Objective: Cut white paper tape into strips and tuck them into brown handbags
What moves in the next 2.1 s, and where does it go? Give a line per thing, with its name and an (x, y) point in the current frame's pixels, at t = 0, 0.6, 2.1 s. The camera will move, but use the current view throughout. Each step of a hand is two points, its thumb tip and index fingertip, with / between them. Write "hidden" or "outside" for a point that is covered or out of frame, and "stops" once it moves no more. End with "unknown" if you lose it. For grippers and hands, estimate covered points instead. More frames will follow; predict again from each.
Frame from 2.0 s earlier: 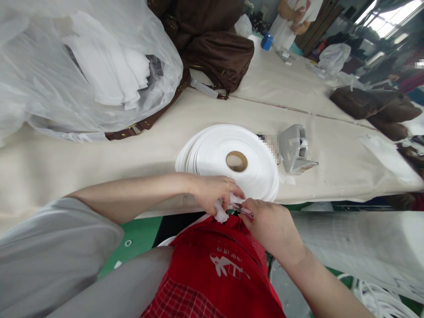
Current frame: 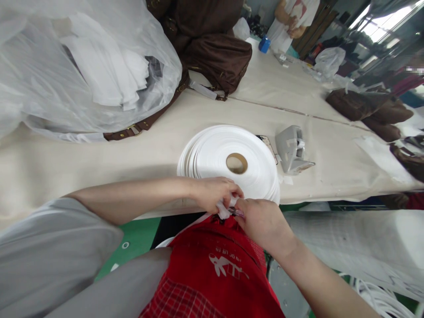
thread snips with red ribbon: (236, 212) (232, 210) (234, 192)
right hand: (240, 214)/(240, 212) (236, 209)/(234, 210) (233, 201)/(236, 203)

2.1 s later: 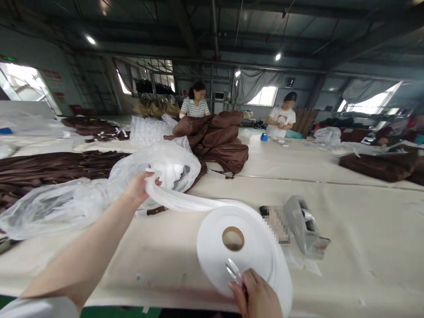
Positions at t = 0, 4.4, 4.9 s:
white paper tape roll: (233, 240) (228, 175) (228, 175)
bundle of long white tape strips: hidden outside (99, 311)

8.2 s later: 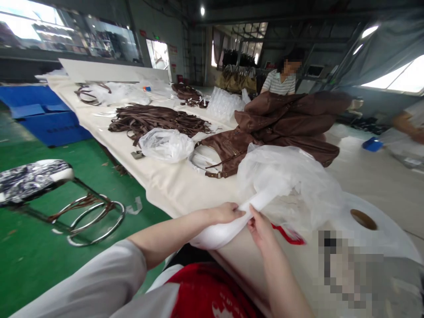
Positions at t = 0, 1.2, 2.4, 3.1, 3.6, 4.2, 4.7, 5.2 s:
bundle of long white tape strips: (222, 232) (216, 225) (221, 227) (212, 245) (212, 249) (207, 248) (208, 246) (217, 243)
thread snips with red ribbon: (291, 236) (296, 247) (264, 241) (246, 221) (244, 224) (266, 226) (297, 196) (267, 222)
large clear plastic bag of white strips: (288, 187) (288, 187) (288, 187) (288, 187) (288, 187) (288, 187) (281, 205) (277, 201)
left hand: (248, 215)/(242, 216) (241, 208)/(239, 210) (263, 204)/(261, 201) (231, 233)/(227, 235) (241, 222)/(239, 233) (229, 233)/(227, 234) (229, 231)/(227, 231) (239, 222)/(237, 225)
right hand: (249, 205)/(250, 211) (297, 245)/(290, 246) (267, 242)/(263, 246) (250, 225)/(242, 218) (249, 228)/(242, 220) (261, 226)/(257, 220) (289, 191)/(287, 186) (261, 221)/(253, 230)

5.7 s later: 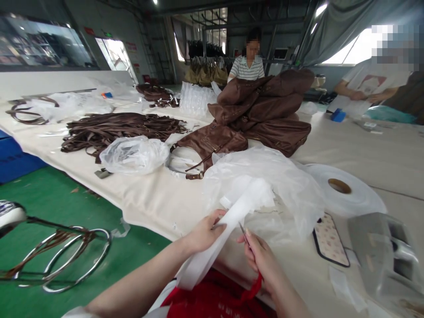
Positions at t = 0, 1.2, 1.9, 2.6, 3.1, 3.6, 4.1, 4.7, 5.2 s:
thread snips with red ribbon: (245, 237) (238, 232) (239, 231) (242, 230) (238, 228) (238, 228) (234, 227) (234, 227) (235, 230)
left hand: (226, 226)/(229, 218) (229, 222)/(230, 227) (228, 225)/(228, 229) (234, 223)/(231, 232) (233, 225)/(232, 233) unknown
right hand: (246, 229)/(239, 243) (238, 227)/(235, 245) (240, 226)/(238, 244) (241, 223)/(240, 241) (238, 223)/(239, 241) (236, 224)/(241, 241) (232, 222)/(237, 241) (232, 223)/(239, 240) (236, 225)/(241, 243)

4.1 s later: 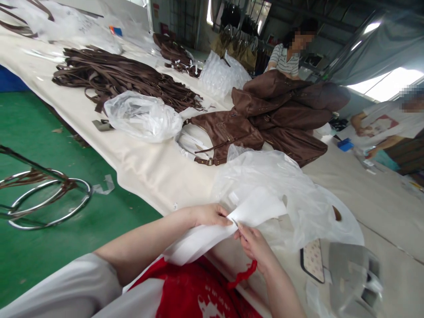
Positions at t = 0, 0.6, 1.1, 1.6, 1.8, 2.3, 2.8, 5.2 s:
thread snips with red ribbon: (237, 225) (236, 225) (237, 228) (235, 225) (234, 225) (253, 206) (256, 237) (252, 239)
right hand: (239, 221)/(236, 239) (237, 221)/(238, 238) (241, 224)/(239, 241) (233, 220)/(236, 235) (233, 219)/(237, 235) (250, 202)/(247, 211) (248, 231)/(248, 242) (254, 242)/(240, 249)

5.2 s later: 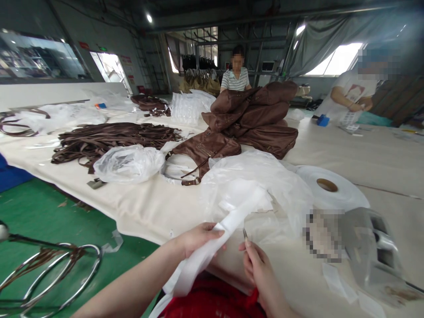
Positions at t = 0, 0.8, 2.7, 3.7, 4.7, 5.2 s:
thread snips with red ribbon: (246, 238) (237, 245) hidden (236, 238) (235, 237) hidden
left hand: (227, 232)/(226, 237) (223, 232)/(224, 239) (227, 237)/(230, 228) (231, 237)/(229, 237) (232, 242)/(230, 243) (231, 245)/(232, 249)
right hand: (247, 240)/(239, 252) (238, 238)/(234, 257) unknown

